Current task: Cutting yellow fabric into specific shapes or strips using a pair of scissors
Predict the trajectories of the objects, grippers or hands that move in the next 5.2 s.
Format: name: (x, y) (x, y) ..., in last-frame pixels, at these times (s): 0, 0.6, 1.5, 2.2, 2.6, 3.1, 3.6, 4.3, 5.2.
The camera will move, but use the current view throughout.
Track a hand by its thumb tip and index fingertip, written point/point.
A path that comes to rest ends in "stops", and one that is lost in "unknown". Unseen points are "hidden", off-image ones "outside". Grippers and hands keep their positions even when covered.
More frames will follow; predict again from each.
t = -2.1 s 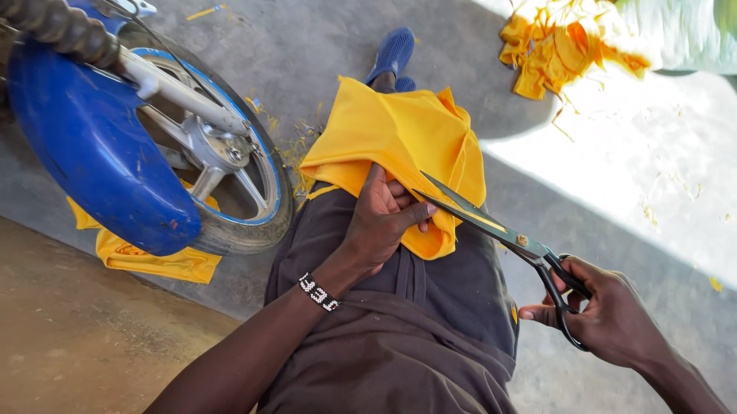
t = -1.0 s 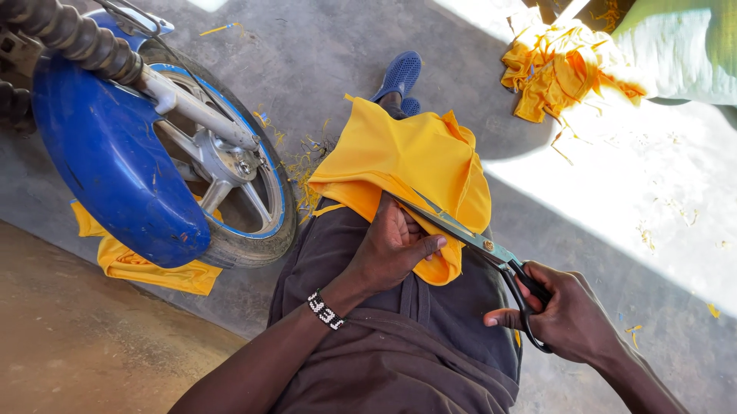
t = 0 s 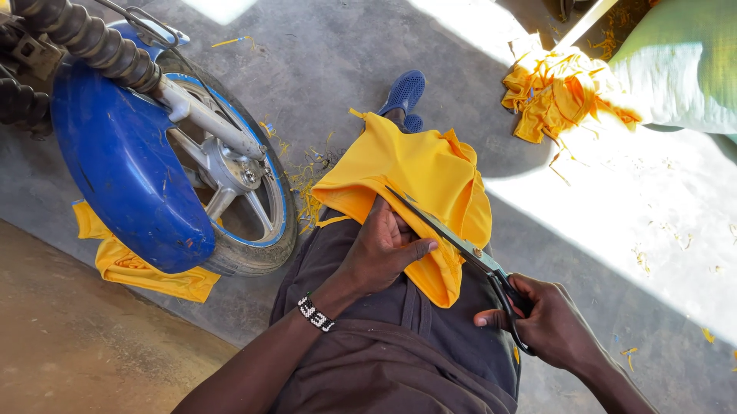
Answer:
black-handled scissors: (477, 254) (470, 240) (462, 240) (457, 239) (444, 231) (437, 222) (442, 230) (433, 217) (434, 221)
left hand: (437, 242)/(419, 196) (428, 234)/(410, 183) (419, 226)/(396, 179) (395, 202)/(386, 176) (400, 210)/(381, 177) (405, 218)/(379, 175) (390, 204)/(375, 169) (402, 214)/(377, 171) (386, 198)/(373, 160)
right hand: (473, 318)/(510, 313) (467, 305)/(515, 295) (455, 311)/(503, 297) (452, 308)/(498, 296) (441, 295)/(485, 284) (435, 292)/(479, 276) (435, 299)/(478, 284) (427, 290)/(478, 269) (428, 294)/(481, 274)

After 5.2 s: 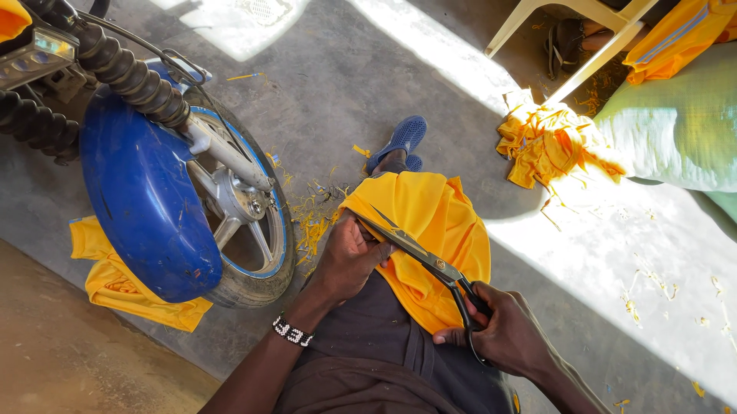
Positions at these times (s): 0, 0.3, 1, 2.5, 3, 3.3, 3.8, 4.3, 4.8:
black-handled scissors: (439, 265) (440, 266) (449, 273) (463, 276) stops
left hand: (397, 242)/(385, 204) (398, 252)/(382, 229) (387, 239)/(383, 221) (415, 250)/(403, 213) (415, 251)/(403, 215) (416, 249)/(405, 208) (418, 257)/(415, 222) (402, 230)/(402, 209) (428, 260)/(420, 242)
right hand: (431, 336)/(483, 320) (433, 340)/(478, 320) (443, 339)/(491, 327) (454, 335)/(499, 332) (452, 336)/(498, 332) (451, 337)/(498, 334) (447, 336)/(494, 324) stops

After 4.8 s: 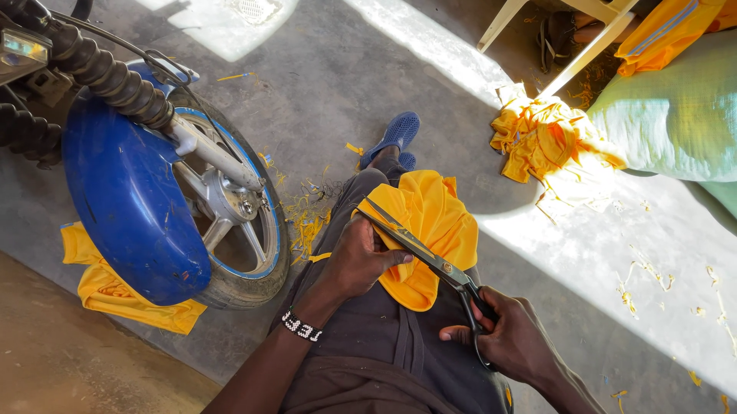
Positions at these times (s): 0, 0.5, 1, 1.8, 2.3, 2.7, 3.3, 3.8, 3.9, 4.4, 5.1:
black-handled scissors: (449, 269) (455, 274) (451, 276) (437, 264) (455, 273) (474, 277) (483, 281) (474, 289) (471, 288) (468, 286) (456, 276)
yellow fabric piece: (421, 225) (421, 222) (416, 219) (416, 218) (419, 218) (430, 209) (437, 215) (432, 212) (429, 211) stops
left hand: (415, 257)/(407, 239) (404, 246)/(395, 216) (405, 249)/(390, 216) (408, 260)/(394, 233) (397, 236)/(396, 228) (436, 259)/(421, 223) (438, 244)/(439, 228) (432, 260)/(424, 217) (429, 256)/(417, 213) (429, 257)/(417, 210) (426, 261)/(412, 220)
right hand: (438, 334)/(484, 323) (446, 341)/(500, 327) (444, 340)/(489, 330) (427, 330)/(477, 317) (452, 333)/(494, 330) (460, 343)/(512, 336) (467, 343)/(517, 343) (458, 356)/(501, 347) (457, 355)/(505, 346) (456, 353)/(502, 343) (444, 347)/(488, 325)

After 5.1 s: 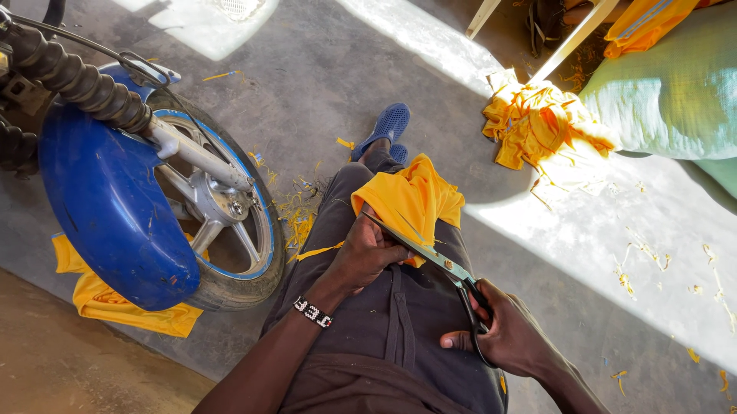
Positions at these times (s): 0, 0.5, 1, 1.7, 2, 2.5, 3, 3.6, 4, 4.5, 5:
black-handled scissors: (448, 266) (443, 263) (439, 254) (455, 266) (447, 261) (452, 259) (470, 261) (443, 260) (433, 263) (460, 266) (452, 265)
yellow fabric piece: (412, 202) (408, 200) (411, 202) (418, 206) (417, 205) (419, 204) (428, 204) (398, 191) (380, 195) (404, 195) (405, 196)
left hand: (416, 252)/(401, 211) (413, 248)/(397, 199) (417, 253)/(402, 206) (417, 241)/(403, 194) (420, 246)/(405, 199) (421, 240)/(406, 196) (438, 240)/(425, 191) (403, 247)/(375, 178) (402, 258)/(383, 214) (409, 230)/(404, 200) (421, 249)/(404, 203)
right hand: (437, 338)/(482, 314) (437, 338)/(465, 314) (432, 325)/(465, 309) (444, 338)/(491, 323) (435, 333)/(484, 316) (444, 318)/(470, 315) (452, 330)/(499, 318) (431, 344)/(479, 311) (422, 347)/(471, 314) (449, 332)/(493, 325) (441, 337)/(475, 323)

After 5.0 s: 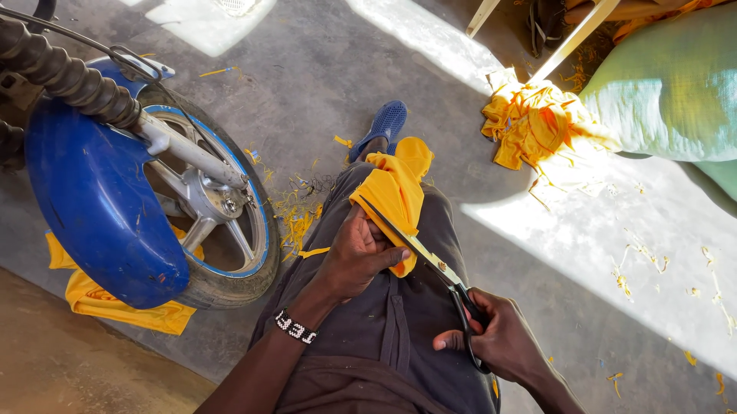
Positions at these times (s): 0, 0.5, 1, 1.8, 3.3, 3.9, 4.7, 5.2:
black-handled scissors: (442, 268) (453, 276) (444, 270) (440, 263) (451, 270) (441, 260) (434, 247) (452, 198)
yellow fabric piece: (395, 198) (394, 197) (394, 197) (389, 196) (391, 195) (388, 195) (395, 197) (405, 210)
left hand: (409, 252)/(394, 204) (404, 236)/(390, 198) (409, 249)/(396, 207) (405, 249)/(392, 206) (403, 241)/(389, 197) (403, 240)/(391, 200) (411, 249)/(394, 199) (430, 286)/(435, 232)
right hand: (429, 341)/(464, 327) (440, 348)/(485, 334) (429, 340)/(476, 327) (429, 333)/(473, 317) (435, 335)/(484, 329) (429, 332)/(479, 314) (423, 313)/(470, 301) (430, 229)/(438, 248)

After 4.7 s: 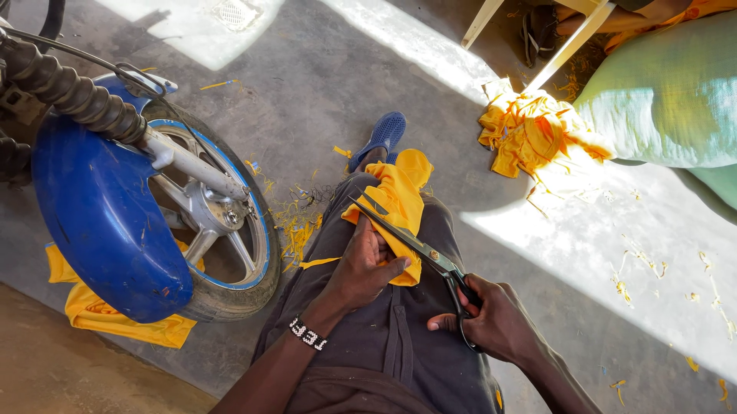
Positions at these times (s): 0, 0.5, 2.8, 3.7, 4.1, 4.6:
black-handled scissors: (434, 256) (451, 208) (452, 216) (574, 246) (538, 247) (530, 260)
yellow fabric piece: (395, 207) (406, 219) (413, 237) (461, 267) (448, 262) (442, 262)
left hand: (412, 259)/(395, 209) (431, 295)/(436, 242) outside (407, 214)/(404, 179) (415, 241)/(421, 243) (209, 136)/(212, 117)
right hand: (425, 322)/(471, 309) (431, 238)/(439, 257) (437, 258)/(443, 260) (547, 321)/(562, 319) (525, 324)/(536, 319) (518, 322)/(526, 320)

